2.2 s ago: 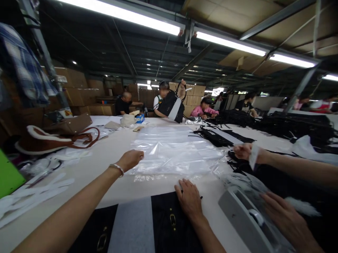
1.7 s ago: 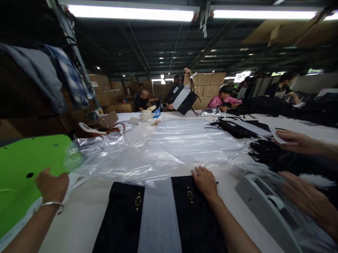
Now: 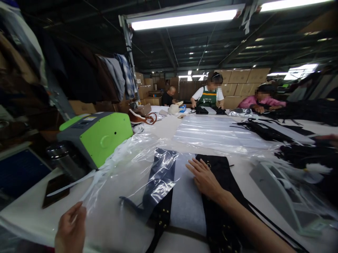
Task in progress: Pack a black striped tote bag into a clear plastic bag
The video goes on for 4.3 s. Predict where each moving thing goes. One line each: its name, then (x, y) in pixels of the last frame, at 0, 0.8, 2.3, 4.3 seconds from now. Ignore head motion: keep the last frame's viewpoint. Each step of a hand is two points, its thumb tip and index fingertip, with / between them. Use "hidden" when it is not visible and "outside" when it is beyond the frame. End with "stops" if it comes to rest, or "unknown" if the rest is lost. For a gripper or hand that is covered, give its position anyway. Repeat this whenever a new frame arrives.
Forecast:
clear plastic bag: (132, 179) (150, 177) (148, 205) (181, 114)
left hand: (83, 206)/(80, 202) (139, 206)/(141, 210) (160, 221)/(157, 210) (120, 76)/(126, 77)
right hand: (199, 176)/(186, 165) (166, 191)/(170, 194) (174, 203)/(177, 204) (259, 111)/(265, 102)

